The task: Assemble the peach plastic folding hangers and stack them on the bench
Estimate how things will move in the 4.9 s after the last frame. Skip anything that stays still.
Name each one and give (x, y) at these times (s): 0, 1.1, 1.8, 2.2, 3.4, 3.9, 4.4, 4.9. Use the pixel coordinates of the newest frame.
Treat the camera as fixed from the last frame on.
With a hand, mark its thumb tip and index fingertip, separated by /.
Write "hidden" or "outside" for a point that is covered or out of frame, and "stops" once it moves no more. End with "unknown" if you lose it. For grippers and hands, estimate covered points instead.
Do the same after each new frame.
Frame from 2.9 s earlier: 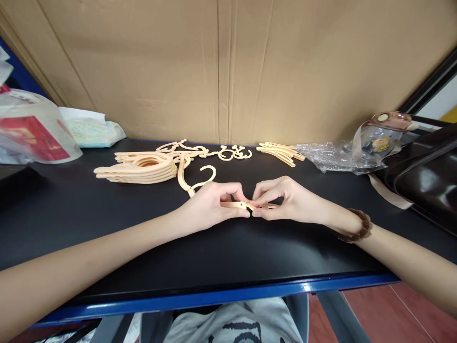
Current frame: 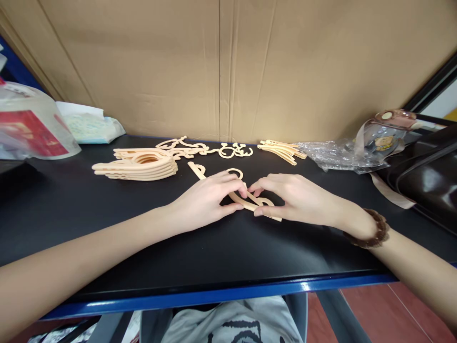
peach folding hanger: (236, 194) (244, 193) (233, 201) (233, 206) (138, 201) (122, 195) stops
left hand: (243, 205)/(245, 201) (243, 200)/(240, 183) (239, 211)/(236, 193) (242, 217)/(243, 197) (143, 196)/(166, 185) (188, 154)/(188, 155) (195, 147)/(204, 138) (195, 146)/(200, 150)
right hand: (259, 206)/(253, 199) (260, 194)/(252, 186) (256, 217)/(247, 194) (256, 212)/(246, 197) (256, 211)/(247, 201) stops

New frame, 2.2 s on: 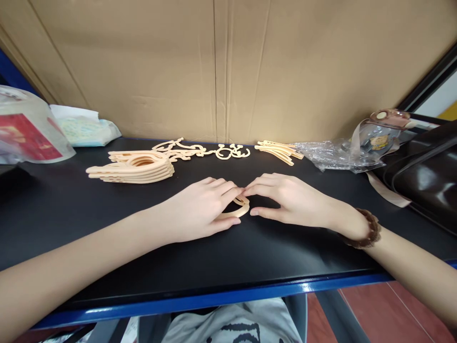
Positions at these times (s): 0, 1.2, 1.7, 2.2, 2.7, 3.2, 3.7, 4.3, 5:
peach folding hanger: (228, 208) (133, 204) (117, 199) stops
peach hanger end pieces: hidden hidden hidden hidden (189, 148) (188, 144) (209, 139) (231, 204) (230, 210)
left hand: (239, 219)/(240, 199) (139, 199)/(162, 188) (185, 156)/(184, 157) (192, 148)/(201, 140) (192, 148)/(197, 151) (192, 151)/(187, 150) (221, 142)/(208, 144) (244, 201)/(227, 203) (232, 182)/(228, 186)
right hand: (253, 214)/(243, 198) (253, 212)/(244, 202) (252, 214)/(243, 204) (250, 214)/(244, 205) (251, 215)/(244, 205) (250, 214)/(245, 205) (251, 207)/(245, 202) (227, 159)/(228, 156) (233, 148)/(235, 152)

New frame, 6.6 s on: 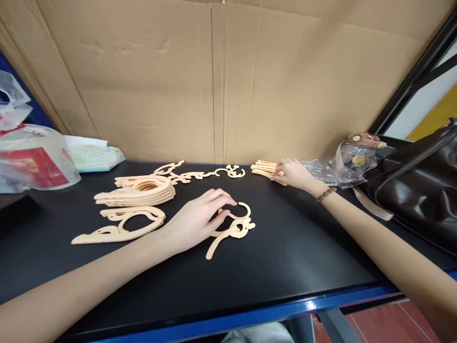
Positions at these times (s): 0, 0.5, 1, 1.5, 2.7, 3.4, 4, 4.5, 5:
curved peach hanger arm: (271, 175) (259, 192) (240, 203) (227, 192) (254, 192) (224, 197) (229, 196) stops
curved peach hanger arm: (270, 171) (259, 187) (245, 194) (261, 185) (258, 189) (226, 193) (231, 192) stops
left hand: (226, 210)/(237, 206) (227, 208)/(235, 204) (220, 201)/(222, 203) (203, 195)/(207, 197) (237, 200)/(240, 195) (216, 201)/(214, 191) (216, 197)/(221, 192) stops
right hand: (272, 177)/(275, 178) (263, 193)/(261, 184) (257, 191)/(254, 194) (270, 186)/(271, 191) (242, 199)/(239, 196) (242, 198)/(244, 198) (245, 198)/(248, 197) (247, 195)/(249, 194) (250, 196)/(252, 190)

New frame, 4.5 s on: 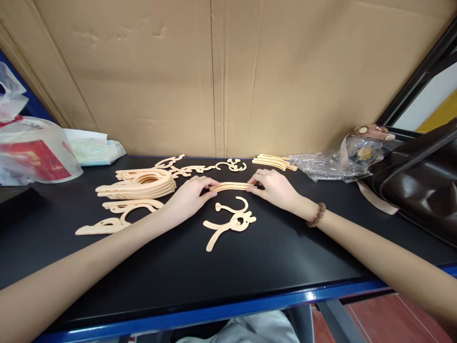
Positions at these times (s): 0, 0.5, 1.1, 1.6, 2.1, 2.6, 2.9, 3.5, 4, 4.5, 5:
peach hanger hook: (236, 207) (236, 207) (236, 207) (236, 207) (236, 207) (236, 207) (238, 205) (226, 159) (245, 181) (249, 181) (252, 169)
curved peach hanger arm: (231, 188) (231, 187) (232, 185) (220, 180) (236, 194) (245, 183) (243, 190) (252, 182) (212, 219) (224, 215) (224, 202)
left hand: (217, 191)/(220, 187) (216, 190)/(219, 185) (212, 189)/(215, 190) (199, 174)/(205, 176) (223, 184)/(228, 189) (228, 206)/(228, 200) (226, 202)/(224, 206) (216, 173)/(221, 179) (237, 193)/(239, 194) (241, 206)/(237, 190) (232, 203)/(235, 204)
right hand: (248, 188)/(249, 187) (250, 190)/(252, 183) (258, 179)/(260, 181) (260, 191)/(261, 191) (249, 186)/(254, 185) (249, 185)/(250, 188) (245, 191)/(249, 196) (258, 167)/(253, 153) (233, 198)/(241, 187) (240, 185)/(246, 190) (251, 174)/(247, 181)

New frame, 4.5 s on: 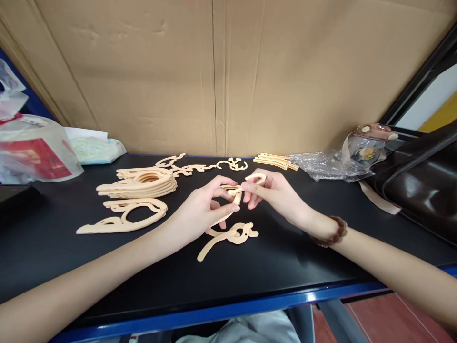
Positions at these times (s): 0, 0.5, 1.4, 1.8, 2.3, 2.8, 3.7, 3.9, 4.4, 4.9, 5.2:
peach hanger hook: (251, 180) (254, 168) (246, 184) (245, 185) (244, 185) (243, 187) (225, 161) (220, 159) (211, 157) (221, 160) (227, 161)
curved peach hanger arm: (226, 214) (226, 201) (206, 207) (206, 207) (203, 207) (201, 208) (208, 192) (206, 190) (199, 183) (211, 187) (215, 189)
left hand: (243, 205)/(239, 189) (234, 202)/(237, 203) (242, 212)/(220, 223) (242, 214)/(223, 224) (235, 212)/(219, 222) (233, 216)/(218, 221) (222, 185)/(227, 180) (218, 181)/(223, 179) (219, 179)/(213, 184) (223, 183)/(211, 195) (224, 179)/(219, 198)
right hand: (243, 184)/(248, 189) (253, 173)/(250, 180) (243, 189)/(242, 195) (242, 190)/(240, 196) (239, 191)/(240, 199) (241, 192)/(244, 199) (247, 185)/(246, 179) (251, 189)/(250, 190) (258, 173)/(258, 187) (241, 198)/(243, 199) (243, 198)/(237, 194)

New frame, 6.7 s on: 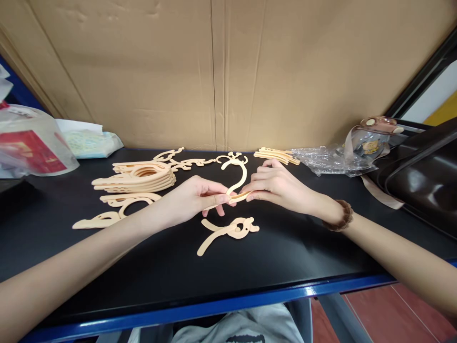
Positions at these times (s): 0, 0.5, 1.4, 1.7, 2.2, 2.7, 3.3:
peach hanger hook: (239, 174) (234, 171) (254, 149) (261, 158) (263, 169) (265, 172) hidden
curved peach hanger arm: (213, 205) (211, 196) (233, 181) (235, 190) (238, 193) (244, 194) (247, 193)
curved peach hanger arm: (243, 195) (242, 193) (272, 156) (294, 195) (297, 195) hidden hidden
left hand: (234, 199)/(237, 208) (229, 194)/(226, 206) (220, 186)/(225, 188) (227, 192)/(234, 193) (226, 195)/(229, 196) (222, 189)/(235, 182) (242, 244)/(243, 227)
right hand: (247, 199)/(239, 197) (242, 197)/(238, 195) (256, 169)/(257, 150) (239, 197)/(234, 191) (247, 194)/(244, 195) (256, 193)/(252, 195) (259, 176)/(253, 180)

